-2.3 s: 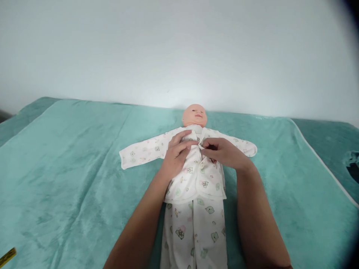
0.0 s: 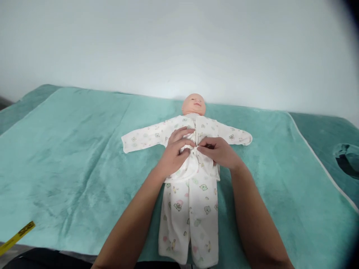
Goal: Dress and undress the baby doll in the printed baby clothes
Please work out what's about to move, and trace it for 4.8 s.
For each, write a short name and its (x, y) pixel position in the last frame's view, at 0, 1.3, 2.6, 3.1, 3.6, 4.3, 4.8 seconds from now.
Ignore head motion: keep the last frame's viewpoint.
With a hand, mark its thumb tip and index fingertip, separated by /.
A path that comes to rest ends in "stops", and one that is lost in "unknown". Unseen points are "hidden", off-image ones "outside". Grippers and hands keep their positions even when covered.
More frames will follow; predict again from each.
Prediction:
baby doll: (194, 131) (194, 131) (192, 140) (195, 136) (195, 136) (188, 137) (177, 140)
pastel floral baby shirt: (194, 149) (216, 149) (162, 151) (160, 151) (222, 147) (223, 146) (214, 144)
left hand: (185, 150)/(195, 149) (168, 135)/(169, 127) (147, 130)/(135, 116) (138, 133)/(139, 127) unknown
right hand: (198, 148)/(201, 154) (224, 159)/(221, 155) (166, 126)/(166, 121) unknown

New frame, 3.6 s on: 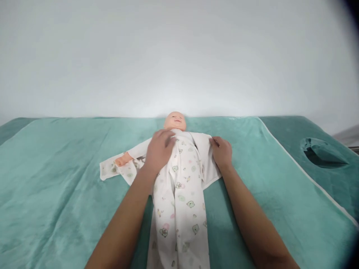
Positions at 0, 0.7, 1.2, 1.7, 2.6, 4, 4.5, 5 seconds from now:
baby doll: (178, 149) (172, 153) (159, 159) (165, 160) stops
pastel floral baby shirt: (206, 158) (207, 157) (199, 156) (200, 158) (203, 165) stops
pastel floral baby pants: (179, 205) (179, 205) (179, 205) (179, 205) (173, 223) (170, 268) outside hidden
right hand: (212, 139)/(209, 141) (221, 137)/(219, 139) (225, 137)/(223, 139) unknown

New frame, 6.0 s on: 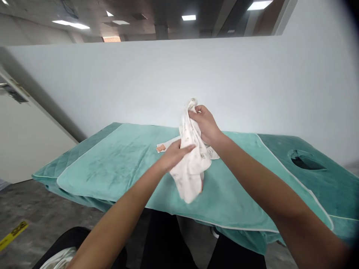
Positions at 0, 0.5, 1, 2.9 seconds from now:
baby doll: (175, 143) (175, 143) (185, 133) (146, 138)
pastel floral baby shirt: (214, 153) (214, 153) (214, 153) (194, 154)
pastel floral baby pants: (191, 155) (176, 174) (174, 175) (179, 176)
left hand: (195, 145)/(192, 139) (174, 158)/(173, 150) (187, 149)/(186, 149) (184, 153)/(186, 152)
right hand: (188, 114)/(192, 118) (197, 136)/(199, 135) (190, 134)/(188, 137) (190, 155)/(192, 153)

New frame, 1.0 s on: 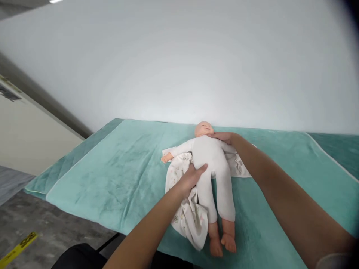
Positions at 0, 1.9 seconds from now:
baby doll: (209, 158) (138, 158)
pastel floral baby shirt: (237, 164) (216, 173)
pastel floral baby pants: (186, 205) (194, 208)
left hand: (206, 165)/(203, 161) (201, 173)/(204, 170)
right hand: (207, 136)/(203, 138) (214, 188)/(216, 179)

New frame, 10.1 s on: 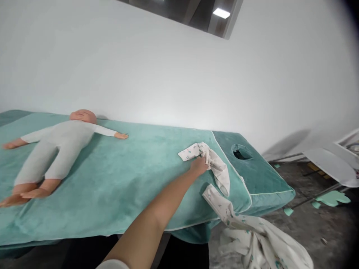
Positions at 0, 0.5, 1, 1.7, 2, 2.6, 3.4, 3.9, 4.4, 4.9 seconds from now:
teal-print baby shirt: (212, 161) (183, 167) (147, 174) (133, 170) (146, 158) (151, 166) (152, 159) (153, 156) stops
teal-print baby pants: hidden (221, 179) (208, 164) stops

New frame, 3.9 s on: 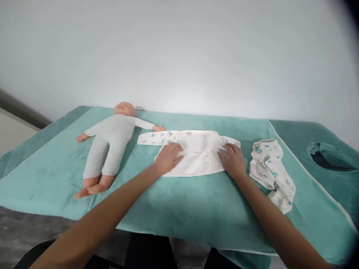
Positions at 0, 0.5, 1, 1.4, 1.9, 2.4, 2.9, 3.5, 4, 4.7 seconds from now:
teal-print baby shirt: (194, 153) (194, 152) (196, 156) (194, 155) (191, 155) (192, 156) (190, 156) (188, 155) (189, 159) (191, 158)
left hand: (184, 160)/(185, 154) (204, 172)/(206, 165) (213, 175)/(212, 176) (220, 162)/(217, 151) (211, 167)/(211, 161) (203, 167)/(207, 161) (207, 166)/(208, 161) (206, 167)/(208, 164) (174, 168)/(172, 162) (165, 172)/(164, 166)
right hand: (219, 153)/(221, 147) (226, 159)/(229, 157) (241, 161)/(237, 157) (238, 158)/(238, 156) (225, 158)/(226, 154) (229, 158)/(228, 155) (207, 152)/(203, 147) (202, 138)/(202, 133) (189, 145)/(187, 140) (175, 130)/(177, 131)

